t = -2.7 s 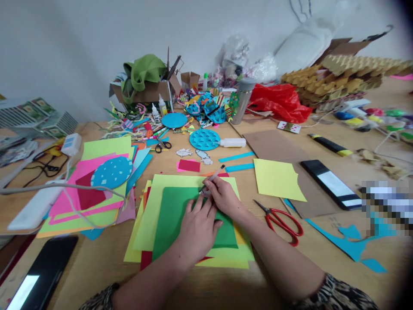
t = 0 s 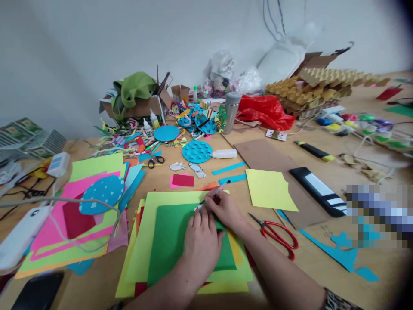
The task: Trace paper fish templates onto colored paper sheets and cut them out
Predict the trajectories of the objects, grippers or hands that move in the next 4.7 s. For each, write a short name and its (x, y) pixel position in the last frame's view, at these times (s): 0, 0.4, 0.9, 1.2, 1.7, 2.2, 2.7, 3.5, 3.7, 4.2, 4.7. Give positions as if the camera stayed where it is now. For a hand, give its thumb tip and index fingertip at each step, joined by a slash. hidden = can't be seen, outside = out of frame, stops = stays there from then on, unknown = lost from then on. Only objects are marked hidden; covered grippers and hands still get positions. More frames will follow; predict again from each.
gray pen with black tip: (216, 192) (214, 193) (215, 193) (216, 192) (216, 193) (216, 193) (219, 193) (225, 191) (225, 191) (226, 191) (230, 194)
right hand: (205, 197)/(207, 201) (206, 197)/(207, 200) (206, 196)/(207, 200) (206, 196)/(207, 199) (206, 196)/(207, 200) (206, 196)/(208, 200) (209, 196)/(210, 199) (214, 196)/(217, 199) (215, 196)/(218, 199) (216, 196)/(218, 200) (220, 198)/(222, 201)

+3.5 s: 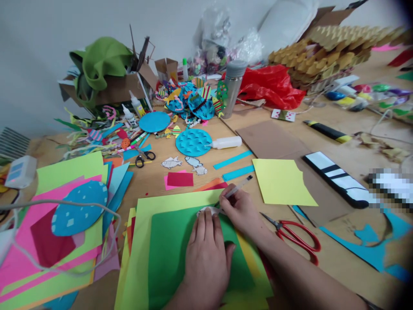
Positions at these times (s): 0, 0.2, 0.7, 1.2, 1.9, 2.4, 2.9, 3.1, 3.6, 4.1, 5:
gray pen with black tip: (232, 191) (232, 191) (233, 191) (238, 195) (236, 189) (239, 189) (240, 189) (241, 189) (241, 190) (241, 193) (243, 196)
right hand: (219, 198)/(222, 201) (220, 198)/(223, 202) (221, 198)/(224, 203) (226, 200)/(228, 204) (226, 197)/(227, 200) (229, 194)/(230, 197) (230, 193)/(231, 196) (230, 193)/(231, 196) (231, 194)/(232, 198) (231, 198)/(232, 202) (227, 203)/(232, 204)

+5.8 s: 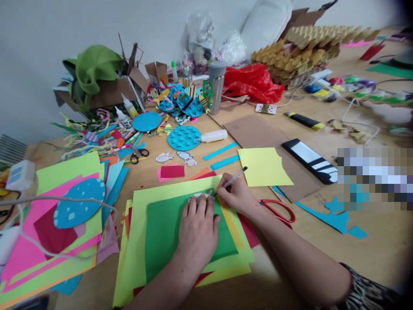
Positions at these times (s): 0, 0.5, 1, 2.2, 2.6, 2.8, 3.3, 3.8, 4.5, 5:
gray pen with black tip: (230, 181) (230, 181) (231, 181) (221, 195) (222, 193) (221, 192) (213, 189) (192, 175) (191, 181) (190, 182)
right hand: (218, 190)/(222, 190) (220, 190)/(222, 191) (220, 191)/(223, 191) (214, 189)/(213, 194) (213, 188)/(212, 192) (211, 188)/(212, 192) (205, 187)/(206, 189) (178, 177)/(185, 188) (181, 184)/(191, 193) (182, 184)/(191, 192)

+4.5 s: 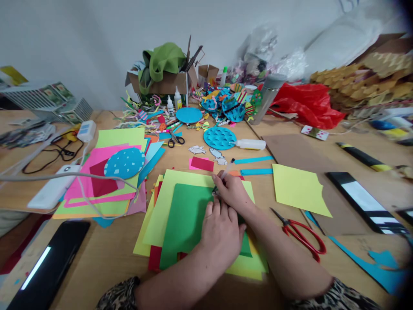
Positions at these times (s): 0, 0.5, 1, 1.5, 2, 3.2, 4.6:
gray pen with black tip: (222, 176) (221, 176) (222, 176) (221, 177) (220, 178) (218, 179) (267, 192)
white paper fish template: (218, 196) (218, 196) hidden hidden hidden hidden (226, 194)
left hand: (243, 223)/(230, 204) (243, 223)/(231, 204) (243, 223)/(231, 205) (243, 224)/(231, 206) (242, 225)/(230, 207) (243, 227)/(231, 209) (234, 215)/(229, 207)
right hand: (213, 175)/(219, 186) (213, 175)/(219, 186) (211, 178)/(217, 189) (210, 180)/(216, 189) (210, 180)/(215, 190) (209, 183)/(216, 192) (248, 187)/(245, 190)

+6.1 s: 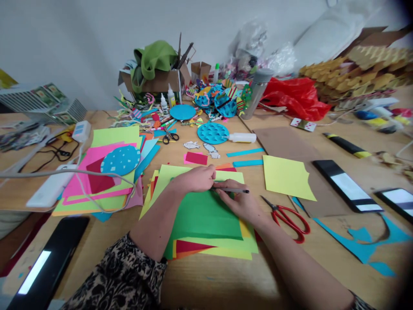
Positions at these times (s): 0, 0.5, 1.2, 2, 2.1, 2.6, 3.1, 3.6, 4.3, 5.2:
gray pen with black tip: (230, 189) (231, 191) (235, 188) (240, 188) (239, 187) (240, 187) (242, 184) (246, 182) stops
left hand: (209, 180)/(214, 180) (210, 181)/(214, 181) (211, 181)/(214, 182) (212, 182)/(215, 182) (213, 183)/(217, 181) (216, 186)/(222, 186) (216, 186)/(221, 188) (214, 185)/(222, 188) (214, 186)/(221, 188) (216, 186)/(227, 187)
right hand: (218, 190)/(212, 187) (220, 192)/(214, 190) (226, 192)/(221, 191) (230, 191)/(224, 190) (230, 191)/(224, 190) (230, 191)/(224, 190) (233, 189)/(227, 188) (234, 187)/(231, 187) (236, 185)/(233, 186) (238, 186)/(234, 187)

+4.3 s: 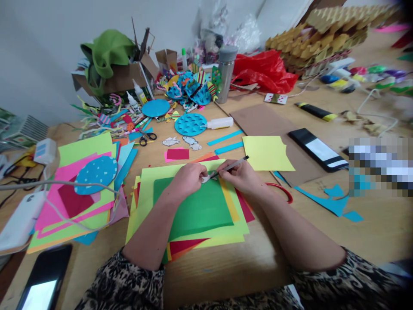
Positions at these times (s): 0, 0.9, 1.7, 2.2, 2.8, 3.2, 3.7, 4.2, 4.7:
gray pen with black tip: (229, 167) (230, 169) (232, 169) (234, 168) (235, 168) (252, 157) (233, 173) (223, 175) (222, 173)
left hand: (200, 179)/(207, 179) (201, 178)/(212, 177) (202, 179)/(215, 178) (204, 179)/(215, 178) (202, 179)/(215, 179) (202, 179)/(214, 178) (188, 173)/(194, 170) (192, 178)/(195, 176) (190, 179)/(194, 178)
right hand: (219, 174)/(217, 174) (220, 175)/(218, 176) (223, 176)/(220, 177) (226, 176)/(223, 176) (227, 176)/(224, 176) (234, 160)/(232, 161) (219, 173)/(214, 168) (214, 176)/(207, 170) (214, 176)/(208, 170)

